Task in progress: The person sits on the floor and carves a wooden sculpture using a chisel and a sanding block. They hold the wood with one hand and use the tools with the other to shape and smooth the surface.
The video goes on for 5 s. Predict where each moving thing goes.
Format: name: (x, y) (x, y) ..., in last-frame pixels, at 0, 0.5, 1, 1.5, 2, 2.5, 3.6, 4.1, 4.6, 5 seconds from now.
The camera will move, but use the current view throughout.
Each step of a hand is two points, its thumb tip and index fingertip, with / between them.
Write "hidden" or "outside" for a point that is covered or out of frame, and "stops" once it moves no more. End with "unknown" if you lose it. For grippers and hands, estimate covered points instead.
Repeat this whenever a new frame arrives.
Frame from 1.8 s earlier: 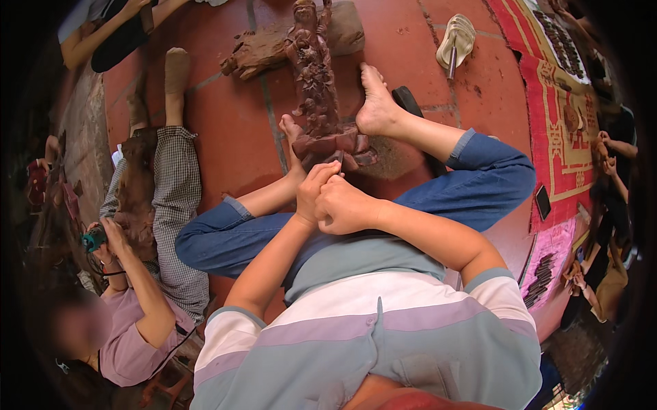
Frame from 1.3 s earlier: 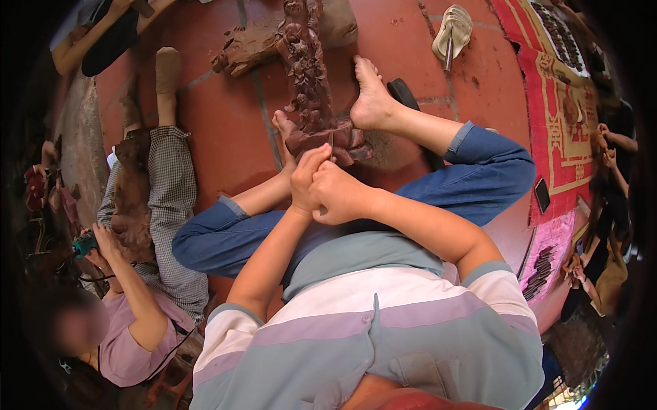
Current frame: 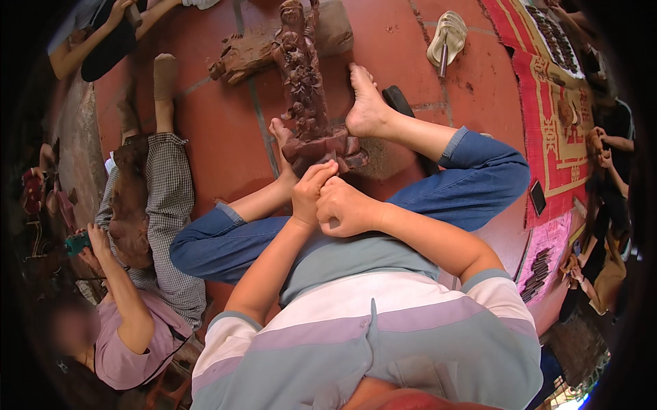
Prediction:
flat metal chisel blade: (333, 161) (331, 152) (337, 157) (342, 165) (345, 158) (337, 152) (335, 175) (383, 168) (377, 166) (413, 175)
left hand: (331, 178)/(335, 163) (330, 172)/(330, 153) (337, 176)/(337, 158) (340, 182)/(343, 164) (338, 176)/(341, 157) (336, 171)/(339, 153) (315, 160)/(301, 134) (328, 180)/(302, 129) (312, 166)/(300, 125) (324, 163)/(313, 117)
right hand: (326, 222)/(330, 220) (325, 216)/(330, 214) (337, 218)/(343, 219) (341, 221)/(345, 220) (335, 217)/(341, 216) (334, 214)/(342, 212) (317, 185)/(342, 188) (368, 154)/(360, 160) (361, 167)/(359, 166) (404, 167)/(398, 152)

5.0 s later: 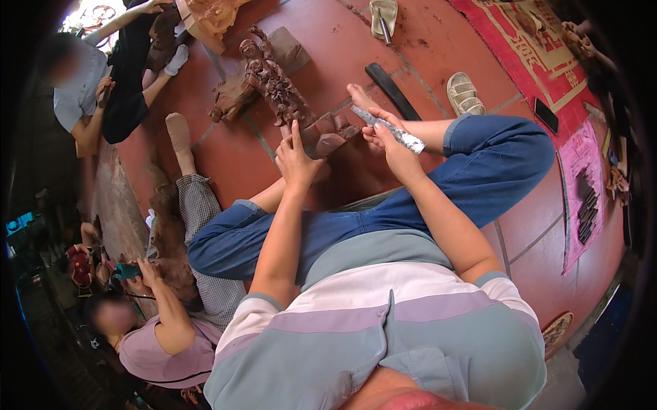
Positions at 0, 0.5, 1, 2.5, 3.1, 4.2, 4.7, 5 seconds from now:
flat metal chisel blade: (388, 129) (373, 132) (365, 138) (382, 133) (367, 137) (362, 131) (374, 130) (377, 131)
left hand: (322, 158)/(294, 121) (348, 175)/(330, 139) (368, 159)/(340, 124) (391, 177)/(375, 141) (374, 173)/(348, 136) (382, 166)/(348, 130) stops
right hand: (375, 124)/(367, 115) (360, 128)/(358, 125) (348, 134)/(347, 128) (381, 136)/(377, 134) (359, 137)/(357, 137) (362, 133)/(361, 134) (366, 132)/(366, 134) (369, 135)/(368, 136)

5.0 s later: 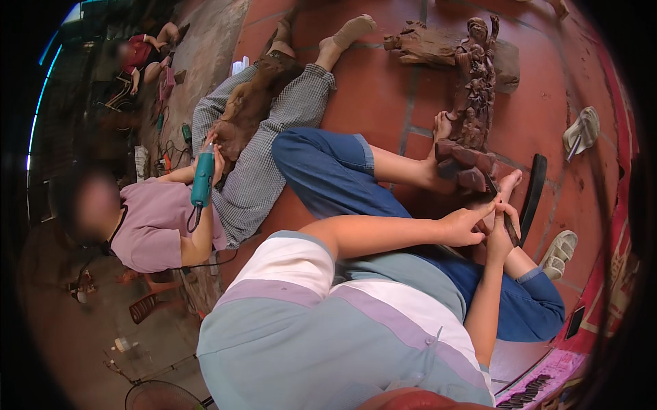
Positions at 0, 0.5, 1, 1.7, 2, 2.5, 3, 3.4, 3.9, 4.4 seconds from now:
flat metal chisel blade: (503, 212) (501, 210) (495, 207) (500, 211) (497, 205) (491, 204) (494, 210) (497, 208) (493, 209) (492, 203)
right hand: (496, 207)/(494, 206) (497, 206)/(493, 203) (491, 201)/(489, 199) (496, 204)/(492, 204) (493, 200)/(490, 200) (485, 196)/(482, 199) (486, 201)/(485, 206) stops

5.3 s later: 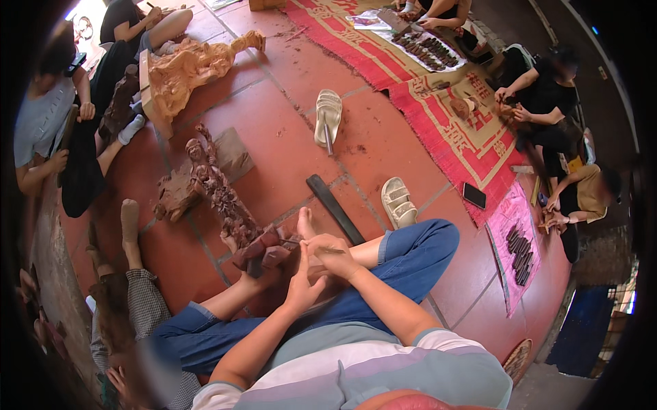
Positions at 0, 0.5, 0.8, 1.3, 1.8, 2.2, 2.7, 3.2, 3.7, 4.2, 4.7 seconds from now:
flat metal chisel blade: (317, 248) (309, 246) (308, 245) (332, 235) (312, 243) (321, 241) (327, 232) (310, 230) (312, 253) (314, 251) (316, 244)
left hand: (320, 279)/(296, 244) (325, 274)/(292, 243) (330, 281)/(299, 249) (309, 292)/(309, 269) (214, 256)/(215, 256) (241, 268)/(236, 262) (243, 270)/(237, 270) stops
right hand: (309, 250)/(308, 251) (307, 250)/(306, 251) (304, 248)/(306, 251) (329, 234)/(330, 230) (309, 240)/(315, 242) (321, 237)/(330, 240) (323, 226)/(329, 230) (310, 226)/(310, 231) (306, 243)/(310, 248) (304, 244)/(306, 248) (302, 237)/(307, 237)

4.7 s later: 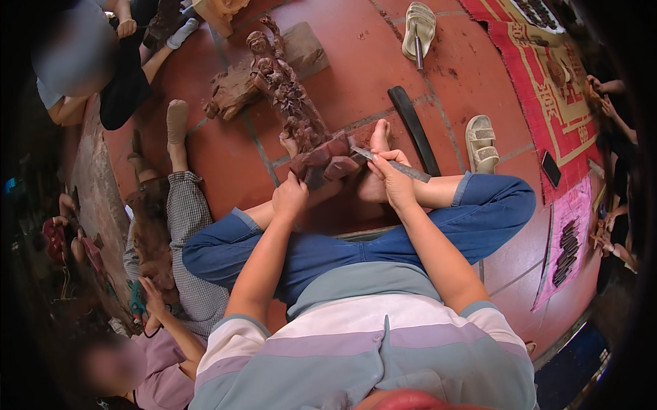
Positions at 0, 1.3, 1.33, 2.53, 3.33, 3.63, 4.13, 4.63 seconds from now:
flat metal chisel blade: (390, 164) (384, 124) (381, 122) (367, 103) (363, 109) (372, 107) (355, 107) (369, 108)
left hand: (300, 180)/(293, 177) (296, 176)/(285, 163) (296, 177)/(284, 164) (305, 173)/(288, 178) stops
right hand: (376, 153)/(382, 154) (359, 131)/(364, 123) (356, 131)/(361, 124) (346, 119)/(349, 114) (341, 127)/(345, 119) (350, 118)/(354, 114) (339, 127)/(344, 120) (345, 121)/(351, 117)

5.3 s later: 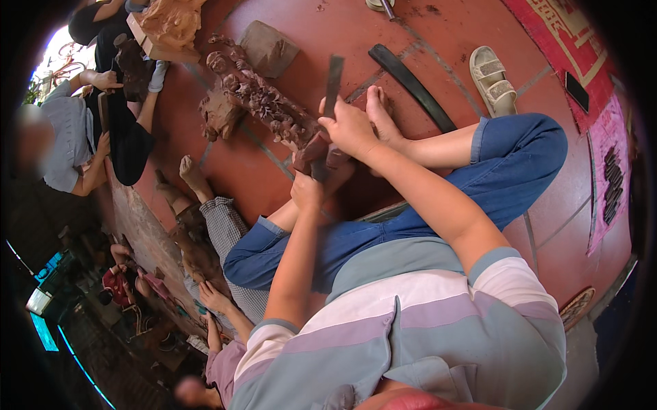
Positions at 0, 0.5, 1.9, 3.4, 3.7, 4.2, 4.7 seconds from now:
flat metal chisel blade: (332, 94) (336, 94) (347, 77) (341, 83) (340, 89) (346, 81) (342, 88)
left hand: (317, 162)/(304, 169) (319, 162)/(295, 156) (319, 162)/(296, 157) (308, 170)/(303, 173) (324, 160)/(304, 162) (325, 161)/(306, 162) (335, 166)/(308, 158)

